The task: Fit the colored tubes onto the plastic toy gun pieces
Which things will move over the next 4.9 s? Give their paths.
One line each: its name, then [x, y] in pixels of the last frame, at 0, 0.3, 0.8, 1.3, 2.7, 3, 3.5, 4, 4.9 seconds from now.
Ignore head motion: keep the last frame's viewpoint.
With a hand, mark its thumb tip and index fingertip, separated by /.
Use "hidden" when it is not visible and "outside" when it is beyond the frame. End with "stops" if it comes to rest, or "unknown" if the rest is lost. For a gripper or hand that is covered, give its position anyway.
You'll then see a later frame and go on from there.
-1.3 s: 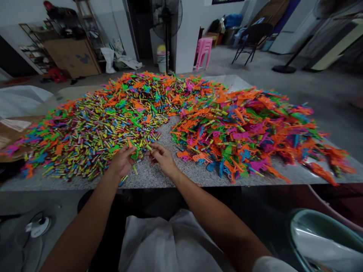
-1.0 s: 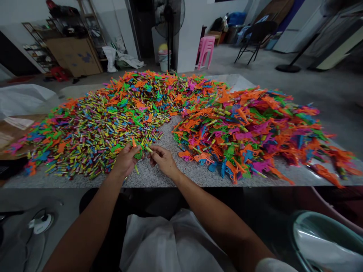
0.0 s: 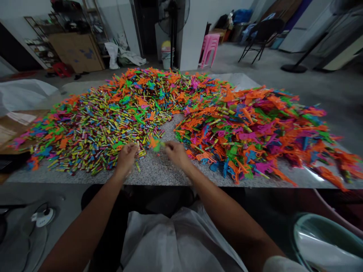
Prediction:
green and orange toy gun: [118, 145] [118, 145] [118, 144] [118, 139] [152, 156] [213, 94] hidden hidden hidden
small colored tube: hidden hidden hidden [151, 149] [155, 155] [209, 109] hidden hidden hidden
green toy gun: hidden hidden hidden hidden hidden [139, 117] [136, 115] [127, 136] [147, 141]
yellow-green tube: hidden hidden hidden hidden hidden hidden hidden [162, 137] [157, 146]
left hand: [137, 146]/[135, 146] [122, 146]/[115, 144] [124, 145]/[120, 141] [119, 138]/[117, 142] [151, 149]/[148, 151] [141, 125]/[138, 127] [137, 121]/[134, 116] [127, 138]/[125, 139] [150, 144]/[145, 142]
right hand: [167, 145]/[162, 146] [172, 130]/[170, 127] [137, 165]/[140, 161] [148, 149]/[150, 148] [159, 157]/[156, 160] [200, 118]/[196, 116] [166, 139]/[164, 137] [162, 140]/[162, 137] [161, 145]/[159, 146]

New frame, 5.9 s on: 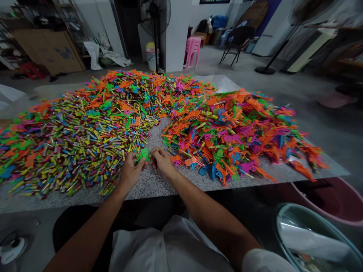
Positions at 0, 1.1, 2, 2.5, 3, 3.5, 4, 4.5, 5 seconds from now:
bright green toy gun: [127, 125] [115, 128] [127, 148] [130, 150] [132, 151] [132, 151] [158, 139] hidden hidden
pink and yellow tube: hidden hidden [139, 154] [143, 158] [143, 157] [143, 154] [165, 142] hidden hidden
orange toy gun with blue grip: hidden hidden [137, 123] [137, 123] [137, 123] [137, 123] [137, 123] [137, 123] [130, 129]
left hand: [146, 157]/[140, 156] [113, 127]/[115, 128] [130, 145]/[127, 144] [133, 146]/[131, 144] [134, 147]/[131, 147] [135, 149]/[132, 148] [138, 142]/[136, 142] [137, 126]/[134, 121] [134, 132]/[132, 131]
right hand: [152, 151]/[152, 152] [145, 141]/[147, 138] [142, 159]/[138, 154] [146, 160]/[142, 158] [145, 159]/[144, 161] [142, 157]/[138, 159] [165, 139]/[166, 146] [154, 150]/[154, 148] [148, 144]/[150, 145]

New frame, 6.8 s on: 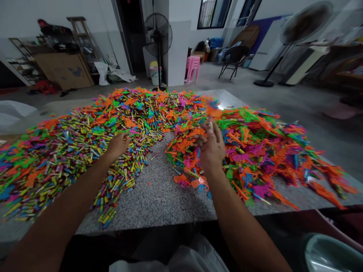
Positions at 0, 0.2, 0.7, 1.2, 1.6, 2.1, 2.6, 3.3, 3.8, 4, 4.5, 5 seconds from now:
orange toy gun with blue grip: [214, 110] [266, 108] hidden hidden hidden hidden hidden hidden hidden hidden hidden hidden
orange toy gun: [130, 123] [130, 123] [134, 125] [138, 128] [136, 131] [121, 158] [136, 171] [137, 175] [137, 175] [137, 175] [138, 179] [139, 182]
small pink tube: hidden hidden hidden hidden hidden [150, 169] [148, 172] [149, 175] [149, 175] [149, 175] [149, 179] [150, 180]
green and magenta toy gun: hidden hidden hidden hidden hidden [115, 176] [131, 194] [131, 199] [131, 199] [131, 200] [129, 202] [130, 204]
orange and blue toy gun: hidden hidden hidden hidden hidden [110, 157] [126, 169] [125, 171] [125, 171] [126, 172] [126, 173] [128, 176]
left hand: [132, 139]/[130, 135] [133, 132]/[129, 126] [133, 135]/[132, 133] [138, 132]/[138, 125] [136, 135]/[137, 131] [124, 163]/[117, 163] [141, 178]/[139, 170] [142, 178]/[141, 173] [141, 180]/[141, 175] [141, 180]/[140, 177] [143, 184]/[141, 177] [143, 187]/[141, 182]
right hand: [203, 132]/[201, 127] [182, 146]/[180, 145] [154, 158]/[153, 154] [154, 161]/[153, 161] [156, 163]/[154, 161] [150, 173]/[151, 171] [145, 175]/[146, 174] [154, 174]/[152, 172] [154, 173]/[152, 172] [154, 173]/[151, 172] [153, 176]/[151, 175] [154, 178]/[151, 177]

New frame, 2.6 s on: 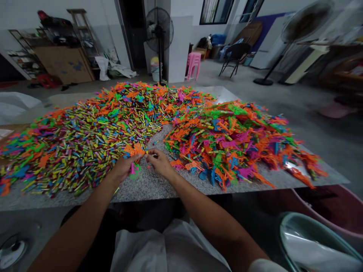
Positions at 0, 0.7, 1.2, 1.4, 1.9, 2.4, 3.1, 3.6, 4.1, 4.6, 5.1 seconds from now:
orange toy gun: [138, 150] [139, 151] [139, 152] [139, 152] [140, 154] [141, 157] [168, 121] hidden hidden hidden hidden
small pink tube: [149, 153] [149, 154] [149, 155] [149, 155] [149, 157] [150, 159] [178, 126] hidden hidden hidden hidden
green and magenta toy gun: [134, 170] [134, 172] [134, 173] [134, 174] [132, 175] [133, 177] [134, 169] [129, 171] [130, 164] [123, 160] [130, 166]
pale yellow tube: hidden hidden hidden hidden hidden hidden hidden hidden hidden [135, 174] [141, 160]
orange and blue toy gun: [129, 150] [129, 150] [129, 151] [129, 152] [130, 152] [131, 155] [124, 157] [116, 157] [113, 158] stops
left hand: [142, 157]/[141, 152] [143, 156]/[142, 154] [143, 158]/[142, 155] [143, 158]/[141, 157] [144, 160]/[142, 157] [144, 164]/[142, 161] [135, 157]/[135, 158] [128, 153]/[129, 157] [121, 152]/[124, 155] [114, 151]/[119, 154] [127, 161]/[125, 157]
right hand: [146, 154]/[147, 155] [153, 153]/[152, 153] [153, 153]/[152, 153] [153, 153]/[151, 153] [153, 155]/[151, 155] [153, 156]/[151, 156] [179, 128]/[178, 128] [131, 168]/[133, 169] [128, 174]/[130, 172] [131, 179]/[133, 175] [142, 163]/[144, 161]

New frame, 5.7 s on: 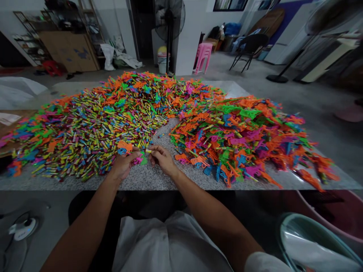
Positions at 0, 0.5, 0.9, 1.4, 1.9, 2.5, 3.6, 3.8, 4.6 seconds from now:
green and magenta toy gun: [141, 159] [141, 162] [143, 162] [145, 164] [225, 96] hidden hidden hidden hidden
pale yellow tube: [149, 151] [150, 155] [151, 156] [153, 159] hidden hidden hidden hidden hidden
orange and blue toy gun: [125, 147] [127, 147] [129, 147] [132, 150] [119, 153] [116, 152] [133, 151] [135, 153] [145, 152]
blue tube: hidden hidden hidden hidden hidden hidden [144, 153] [146, 154] [152, 151]
left hand: [141, 154]/[138, 149] [143, 155]/[139, 151] [145, 155]/[141, 152] [146, 156]/[142, 153] [127, 151]/[132, 152] [124, 150]/[128, 150] [140, 154]/[135, 168] [142, 157]/[136, 168] [151, 159]/[142, 167]
right hand: [152, 152]/[150, 150] [152, 156]/[150, 154] [154, 157]/[153, 154] [155, 161]/[154, 159] [174, 124]/[172, 124] [151, 140]/[153, 141] [146, 152]/[145, 150] [148, 150]/[145, 150] [153, 148]/[151, 148]

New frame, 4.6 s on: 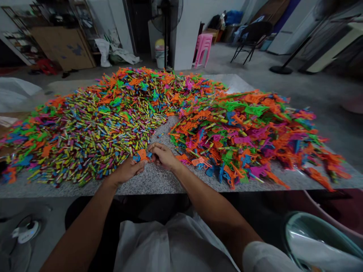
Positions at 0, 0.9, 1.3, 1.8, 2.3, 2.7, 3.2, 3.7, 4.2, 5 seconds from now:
light green toy gun: hidden hidden [123, 119] [134, 137] [140, 144] [139, 145] [142, 146] [146, 143] [207, 92] hidden
small yellowish tube: hidden [156, 143] [155, 140] [148, 141] [150, 145] [150, 147] [151, 148] [154, 142] [216, 97] hidden
left hand: [149, 163]/[140, 172] [133, 118]/[129, 113] [130, 121]/[125, 123] [141, 141]/[140, 139] [144, 149]/[142, 150] [145, 150]/[143, 149] [147, 151]/[146, 153] [151, 148]/[149, 146] [119, 117]/[116, 113] [115, 100]/[111, 95]
right hand: [150, 151]/[149, 152] [161, 148]/[160, 144] [154, 143]/[154, 142] [149, 141]/[147, 140] [153, 146]/[151, 145] [154, 146]/[152, 146] [152, 144]/[151, 146] [154, 139]/[153, 142] [206, 103]/[203, 101] [162, 143]/[160, 142]

